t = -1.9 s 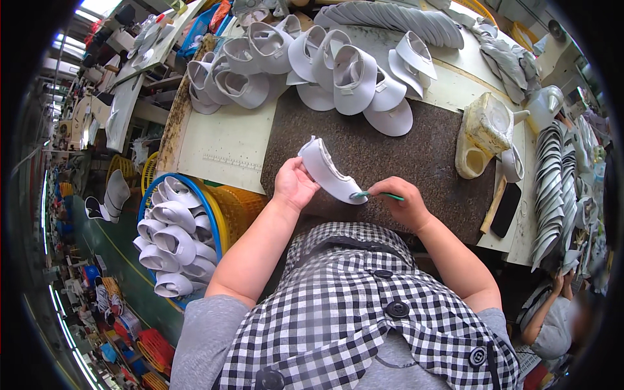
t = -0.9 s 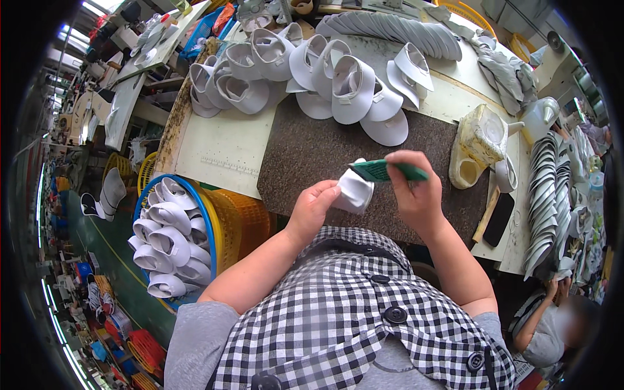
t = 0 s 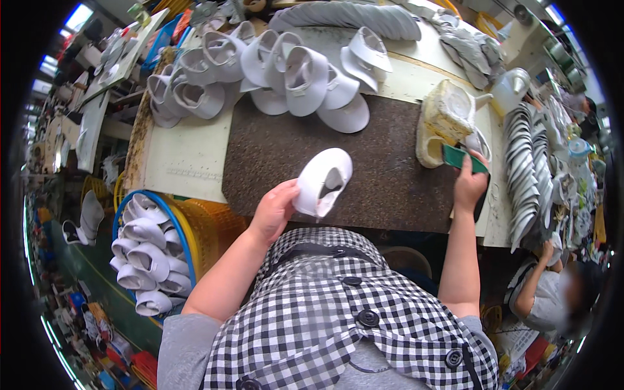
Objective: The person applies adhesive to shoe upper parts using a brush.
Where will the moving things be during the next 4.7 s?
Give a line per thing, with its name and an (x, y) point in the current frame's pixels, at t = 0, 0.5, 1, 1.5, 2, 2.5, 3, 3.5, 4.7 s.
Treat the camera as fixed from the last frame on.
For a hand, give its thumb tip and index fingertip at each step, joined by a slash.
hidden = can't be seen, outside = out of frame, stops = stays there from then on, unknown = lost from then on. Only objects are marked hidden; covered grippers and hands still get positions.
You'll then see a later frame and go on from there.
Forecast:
green glue brush: (462, 159) (363, 173) (356, 157) (348, 167) (350, 205) (332, 157) (350, 146) (341, 160) (361, 243)
white shoe upper: (324, 182) (331, 189) (319, 187) (313, 185) (309, 186) (307, 183) (295, 189) (169, 285) hidden
white shoe upper: (225, 56) (225, 56) (225, 56) (225, 56) (225, 56) (225, 56) (225, 56) (225, 56) (257, 52)
left hand: (297, 188)/(311, 182) (312, 191)/(326, 184) (289, 192)/(305, 185) (277, 192)/(291, 184) (277, 198)/(287, 191) (276, 195)/(289, 188) (274, 194)/(275, 184) (166, 295)/(146, 277) (232, 65)/(232, 70)
right hand: (463, 155)/(466, 151) (359, 177)/(361, 167) (357, 156)/(360, 148) (350, 172)/(350, 162) (350, 206)/(350, 201) (334, 158)/(333, 150) (353, 142)/(352, 135) (348, 155)/(347, 147) (366, 242)/(372, 238)

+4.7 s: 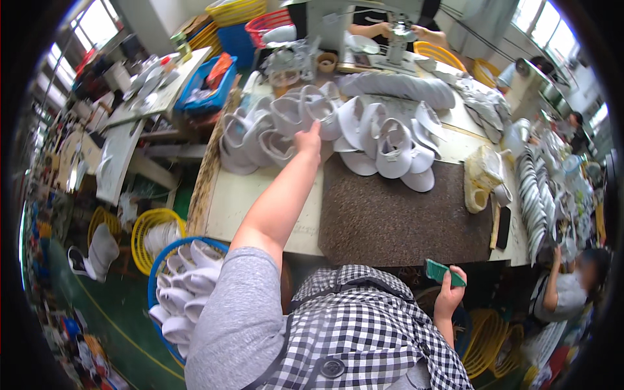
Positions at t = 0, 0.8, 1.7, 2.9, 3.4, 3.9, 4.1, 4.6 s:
green glue brush: (444, 274) (385, 257) (418, 253) (486, 201) (442, 217) (412, 230) (426, 201) (405, 230)
white shoe upper: (321, 111) (359, 241) (375, 231) (356, 215) (369, 211) (370, 217) (387, 194) (372, 227)
left hand: (319, 122)/(312, 127) (365, 238)/(378, 226) (363, 228)/(385, 238) (383, 215)/(374, 202) (394, 193)/(389, 186) (387, 201)/(384, 193) (404, 197)/(403, 188) (377, 248)/(372, 245)
right hand: (448, 273)/(451, 269) (392, 264)/(385, 246) (413, 259)/(417, 254) (489, 197)/(491, 192) (445, 215)/(445, 209) (415, 226)/(415, 218) (426, 204)/(428, 196) (407, 226)/(407, 221)

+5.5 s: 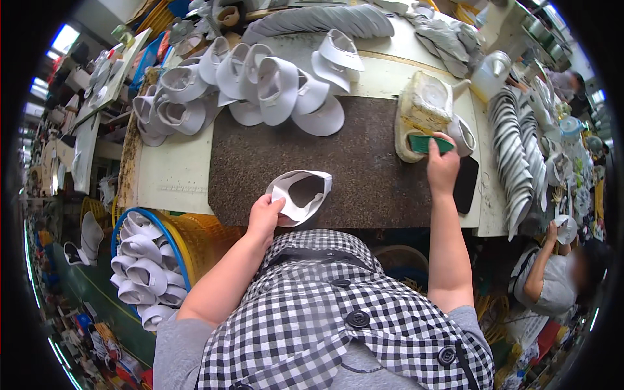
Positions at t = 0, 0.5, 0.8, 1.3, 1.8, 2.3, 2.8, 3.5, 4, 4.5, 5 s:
green glue brush: (428, 145) (303, 193) (289, 207) (305, 205) (315, 206) (446, 148) (428, 163) (301, 169) (299, 176) (296, 193) (298, 213)
white shoe upper: (298, 196) (298, 199) (299, 194) (302, 195) (302, 199) (299, 194) (313, 186) (279, 185) (278, 176) (264, 189) (265, 198)
left hand: (282, 199)/(284, 197) (277, 205)/(284, 206) (277, 207)/(286, 206) (279, 207)/(287, 207) (279, 208)/(286, 206) (302, 199)/(297, 195) (306, 179)/(313, 164) (272, 184)/(280, 166) (255, 175)/(267, 158) (234, 199)/(241, 186) (231, 204)/(246, 196)
right hand: (436, 142)/(439, 136) (312, 186)/(312, 180) (309, 209)/(297, 204) (323, 201)/(307, 202) (318, 202)/(313, 194) (448, 146)/(451, 139) (432, 155)/(432, 150) (308, 172)/(304, 160) (306, 180)/(297, 169) (298, 194)/(291, 188) (303, 212)/(296, 208)

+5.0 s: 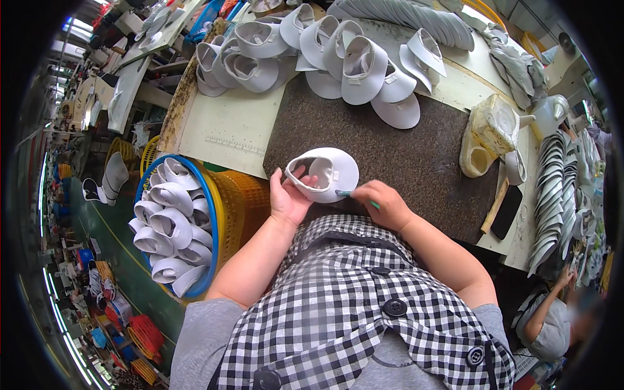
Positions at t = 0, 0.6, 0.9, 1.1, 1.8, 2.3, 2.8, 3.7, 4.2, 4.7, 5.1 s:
green glue brush: (357, 197) (377, 159) (489, 162) (494, 170) (404, 147) (410, 199) (367, 202) (299, 179) (300, 176) (401, 237) (411, 265)
white shoe upper: (323, 175) (347, 181) (352, 183) (364, 175) (379, 175) (366, 163) (325, 177) (186, 282) (168, 265) hidden hidden
left hand: (285, 172)/(302, 168) (328, 198)/(337, 174) (329, 194)/(344, 182) (345, 183)/(357, 175) (354, 163)/(377, 170) (331, 138)/(366, 144) (305, 168)/(325, 155) (168, 255)/(182, 264) (131, 210)/(138, 217) (267, 63)/(272, 65) (274, 65)/(272, 50)
right hand: (362, 197)/(357, 192) (384, 155)/(384, 144) (490, 159)/(493, 153) (496, 169)/(501, 164) (413, 140)/(412, 134) (416, 207)/(407, 203) (381, 206)/(376, 204) (305, 176)/(300, 168) (306, 174)/(306, 163) (407, 239)/(414, 234) (422, 267)/(424, 263)

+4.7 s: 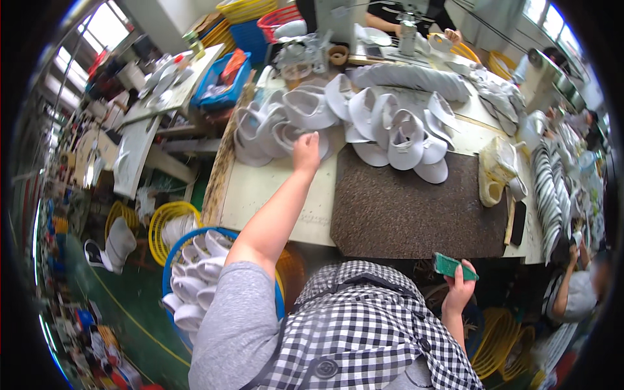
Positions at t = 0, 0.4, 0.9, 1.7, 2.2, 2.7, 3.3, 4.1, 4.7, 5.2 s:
green glue brush: (454, 267) (467, 285) (386, 233) (415, 247) (509, 207) (505, 201) (456, 211) (450, 201) (430, 223) (509, 202)
white shoe upper: (310, 108) (312, 118) (382, 217) (406, 231) (396, 221) (422, 206) (429, 202) (441, 192) (417, 212) (417, 222)
left hand: (317, 134)/(316, 136) (320, 136)/(316, 121) (362, 234)/(375, 221) (389, 242)/(384, 237) (375, 218)/(373, 213) (412, 199)/(405, 196) (432, 189)/(428, 183) (428, 197)/(428, 191) (396, 231)/(392, 228) (381, 235)/(393, 225)
right hand: (460, 266)/(463, 261) (475, 283)/(475, 280) (391, 239)/(388, 230) (413, 249)/(415, 237) (515, 206)/(512, 201) (510, 195)/(510, 192) (456, 213)/(460, 205) (453, 202)/(457, 195) (435, 218)/(435, 213) (513, 200)/(515, 193)

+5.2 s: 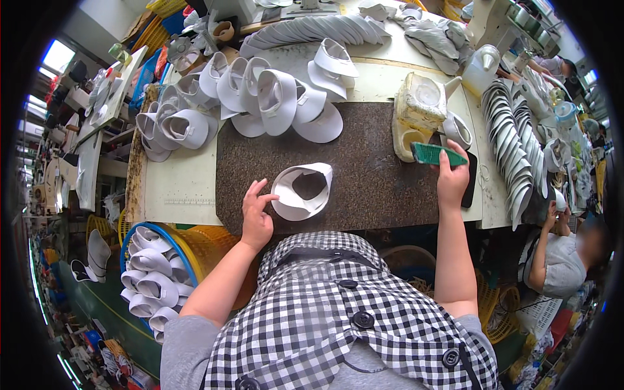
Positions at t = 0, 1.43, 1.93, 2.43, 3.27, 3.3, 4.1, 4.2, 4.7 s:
green glue brush: (438, 155) (290, 197) (342, 189) (329, 202) (406, 162) (392, 163) (304, 197) (286, 208) (292, 198)
white shoe upper: (301, 191) (302, 190) (310, 188) (295, 200) (306, 194) (306, 194) (265, 194) (261, 194) (266, 201)
left hand: (264, 209)/(274, 197) (283, 205)/(291, 207) (293, 210)/(292, 210) (269, 210)/(269, 210) (309, 189)/(311, 178) (308, 189)/(312, 179) (243, 188)/(253, 175) (240, 192)/(247, 178) (252, 225)/(253, 210)
right hand: (443, 151)/(448, 143) (311, 197)/(293, 195) (341, 191)/(330, 182) (338, 201)/(336, 194) (413, 154)/(416, 147) (401, 155)/(404, 147) (303, 201)/(294, 195) (299, 204)/(287, 199) (296, 200)/(291, 196)

